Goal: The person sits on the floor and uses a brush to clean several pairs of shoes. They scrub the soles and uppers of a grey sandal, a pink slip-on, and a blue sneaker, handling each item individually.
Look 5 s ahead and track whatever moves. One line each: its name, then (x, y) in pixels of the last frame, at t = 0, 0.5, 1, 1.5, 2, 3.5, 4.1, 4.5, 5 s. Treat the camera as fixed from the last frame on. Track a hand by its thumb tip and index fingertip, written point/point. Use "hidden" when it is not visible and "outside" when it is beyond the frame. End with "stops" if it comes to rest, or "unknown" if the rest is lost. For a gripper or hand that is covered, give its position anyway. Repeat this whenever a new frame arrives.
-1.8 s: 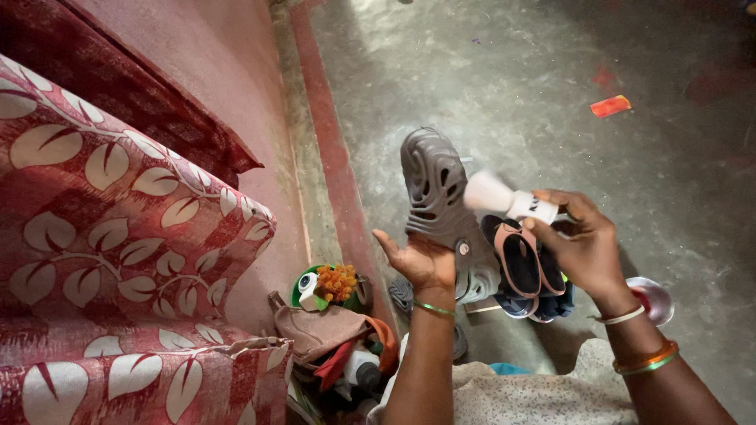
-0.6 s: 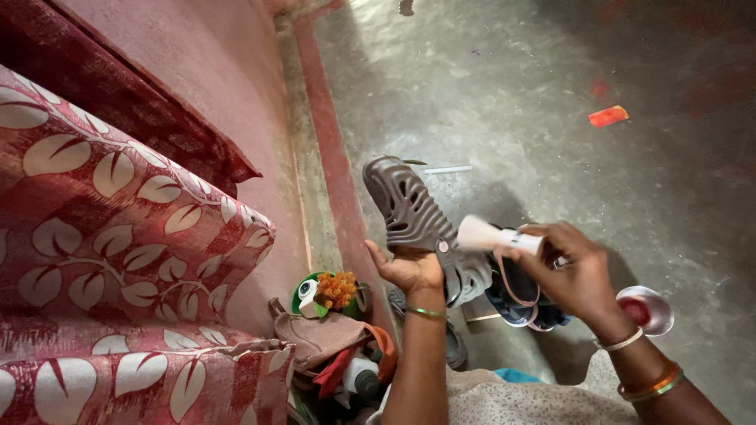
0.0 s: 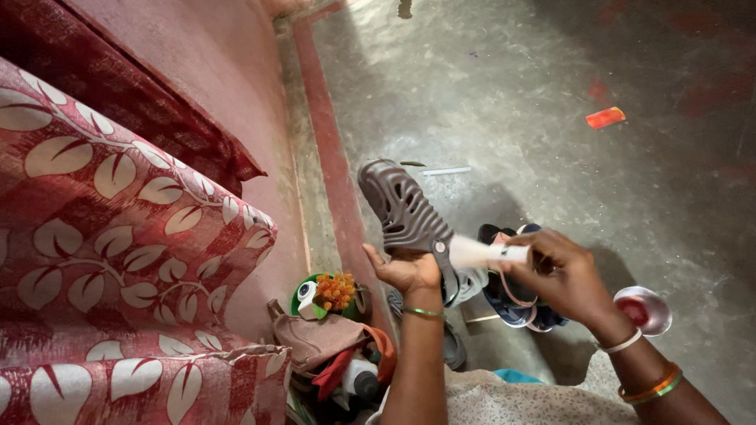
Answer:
white shaving brush: (489, 254) (501, 220) (521, 211) (504, 231) (505, 239) hidden (524, 229) (514, 236) (509, 251)
grey ridged foam clog: (419, 229) (432, 220) (436, 220) (447, 219) (449, 218) (477, 221) (424, 230) (410, 233) (410, 232)
left hand: (363, 244)/(387, 215) (382, 231)/(413, 202) (379, 233)/(418, 203) (386, 236)/(424, 203) (396, 229)/(420, 204) (425, 223)/(420, 204) (374, 243)/(384, 224) (368, 241)/(380, 218) (365, 243)/(372, 216)
right hand: (510, 270)/(508, 245) (519, 237)/(532, 214) (533, 230)/(540, 211) (471, 277)/(491, 236) (476, 301)/(489, 236) (551, 237)/(528, 247) (551, 226)/(537, 216) (540, 237)/(536, 216) (509, 274)/(527, 247)

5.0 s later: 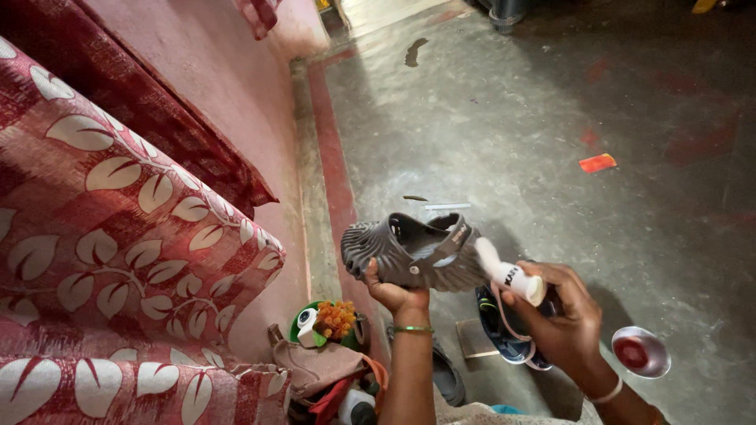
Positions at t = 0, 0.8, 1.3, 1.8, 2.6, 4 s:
white shaving brush: (508, 273) (520, 256) (516, 260) (508, 275) (548, 242) (557, 246)
grey ridged foam clog: (413, 254) (401, 252) (399, 253) (401, 250) (491, 282) (427, 312)
left hand: (371, 261)/(377, 237) (372, 260)/(376, 242) (382, 258)/(374, 243) (397, 254)/(368, 242) (485, 287)/(479, 240) (417, 282)/(422, 281)
right hand: (509, 294)/(525, 269) (550, 258)/(543, 243) (519, 274)/(535, 252) (512, 282)/(526, 259) (567, 261)/(593, 241) (561, 246)/(576, 230)

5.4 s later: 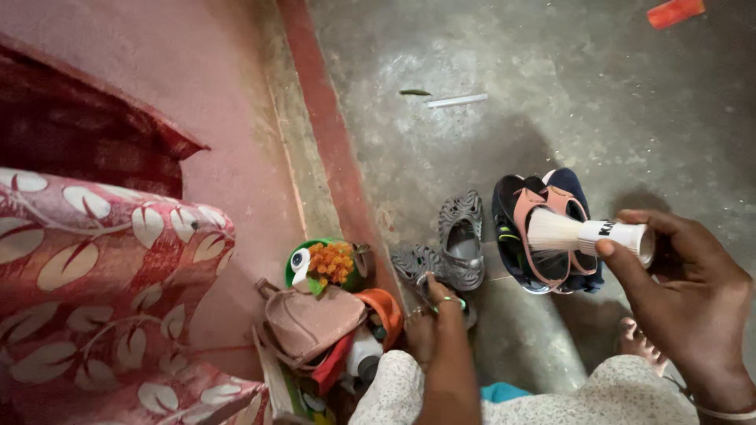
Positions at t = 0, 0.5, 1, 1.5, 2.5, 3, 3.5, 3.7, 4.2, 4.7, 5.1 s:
white shaving brush: (587, 236) (572, 229) (530, 290) (552, 256) (506, 246) (578, 194) (569, 224) (575, 195) (566, 216) (511, 256) (518, 252)
grey ridged foam clog: (428, 279) (411, 271) (442, 254) (428, 230) (429, 224) (435, 228) (440, 228) (441, 216) (441, 208) (445, 213) (445, 206)
left hand: (425, 269)/(437, 278) (409, 264)/(419, 281) (393, 271)/(424, 245) (421, 235)/(433, 218) (462, 246)/(456, 235) (457, 251)/(453, 243) (449, 248)/(447, 235) (454, 242)/(454, 235) (427, 226)/(434, 229) (431, 240)/(443, 225) (423, 228)/(417, 236)
right hand: (603, 243)/(624, 210) (596, 237)/(618, 218) (554, 319)/(575, 282) (562, 291)/(597, 260) (530, 274)/(550, 249) (580, 227)/(613, 201) (580, 249)/(620, 215) (576, 232)/(610, 204) (574, 246)/(603, 217) (531, 280)/(549, 258) (543, 280)/(564, 255)

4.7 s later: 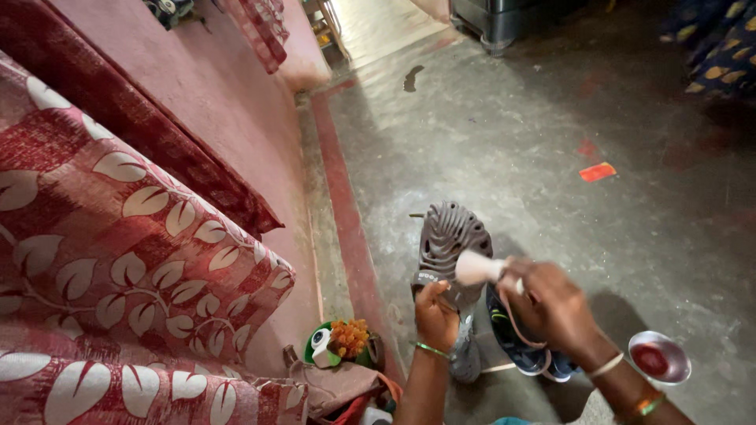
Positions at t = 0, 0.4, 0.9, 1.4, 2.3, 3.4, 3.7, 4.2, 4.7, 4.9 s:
white shaving brush: (491, 270) (496, 269) (519, 272) (509, 268) (546, 256) (528, 268) (514, 296) (541, 253) (539, 244) (510, 268)
grey ridged foam clog: (451, 267) (452, 266) (460, 270) (467, 287) (474, 286) (470, 277) (452, 270) (470, 268) (453, 259) (440, 257)
left hand: (443, 285)/(451, 275) (437, 282)/(432, 287) (427, 271)/(433, 267) (420, 265)/(433, 260) (424, 261)/(452, 251) (430, 260)/(459, 252) (414, 262)/(441, 254) (425, 262)/(449, 259) (487, 309)/(482, 304) (477, 306)/(472, 299)
right hand: (506, 287)/(512, 268) (514, 289)/(521, 267) (540, 286)/(550, 274) (535, 291)/(540, 277) (565, 277)/(569, 268) (554, 278)/(556, 268) (528, 298)/(525, 282) (557, 268)/(561, 262) (557, 259)/(572, 249) (527, 270)/(537, 257)

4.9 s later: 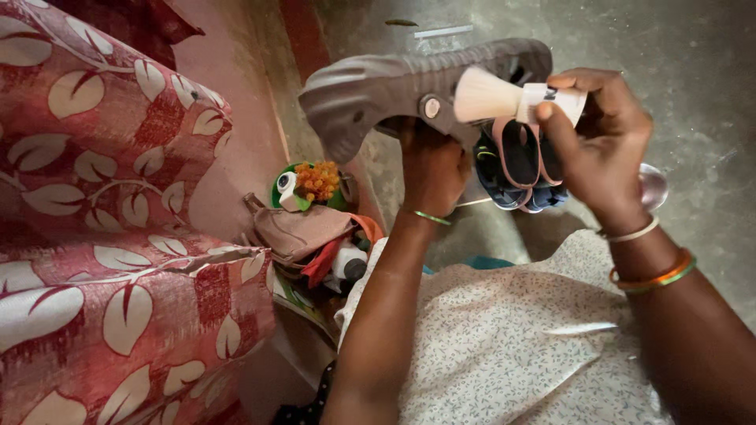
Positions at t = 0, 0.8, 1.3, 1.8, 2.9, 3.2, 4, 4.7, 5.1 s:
white shaving brush: (520, 100) (623, 35) (564, 51) (641, 35) (532, 43) (509, 45) (547, 94) (526, 144) (587, 104)
grey ridged foam clog: (423, 94) (419, 89) (426, 93) (472, 87) (554, 114) (549, 152) (466, 122) (420, 120) (413, 126)
left hand: (464, 157)/(459, 149) (470, 135)/(455, 141) (474, 120)/(464, 133) (470, 129)/(463, 134) (434, 129)/(429, 114) (489, 158)/(515, 159) (462, 126)/(430, 92) (378, 112)/(416, 84) (366, 115)/(407, 86)
right hand: (543, 102)/(562, 82) (619, 75)/(650, 52) (575, 76)/(605, 48) (653, 59)/(676, 44) (606, 87)/(605, 57) (622, 90)/(586, 68) (558, 113)/(572, 90) (539, 158)/(540, 135) (594, 117)/(610, 104)

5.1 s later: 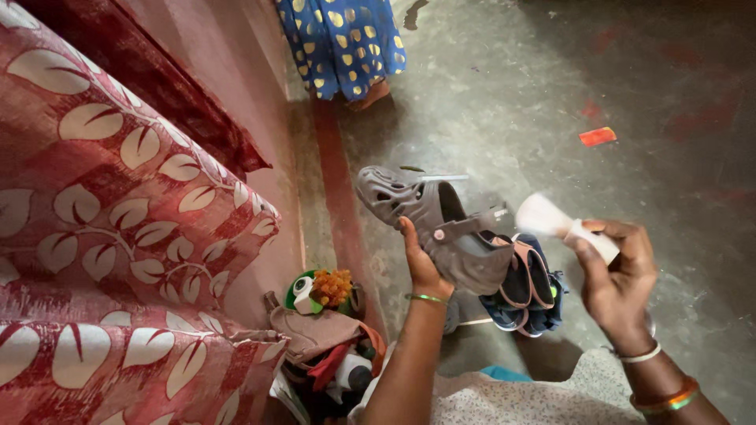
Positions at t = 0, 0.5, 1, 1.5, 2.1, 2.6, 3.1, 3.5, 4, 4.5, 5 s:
white shaving brush: (567, 229) (502, 269) (534, 250) (562, 241) (569, 245) (589, 214) (569, 229) (539, 249) (576, 210) (529, 245) (580, 208)
grey ridged foam clog: (437, 230) (419, 229) (431, 231) (446, 230) (450, 230) (464, 238) (474, 254) (476, 250) (488, 255) (469, 252) (487, 262)
left hand: (402, 219)/(434, 201) (382, 227)/(413, 203) (384, 223)/(420, 200) (398, 220)/(452, 205) (403, 221)/(441, 206) (421, 226)/(451, 215) (443, 257)/(464, 234) (469, 258)/(475, 227) (495, 260)/(476, 218) (479, 251)/(455, 211) (481, 261)/(483, 232)
right hand: (573, 239)/(582, 231) (514, 280)/(513, 263) (549, 260)/(554, 245) (591, 250)/(589, 234) (597, 256)/(597, 241) (611, 229)/(618, 216) (576, 239)/(588, 224) (554, 253)/(572, 229) (580, 233)/(621, 218) (542, 262)/(544, 238) (597, 222)/(617, 206)

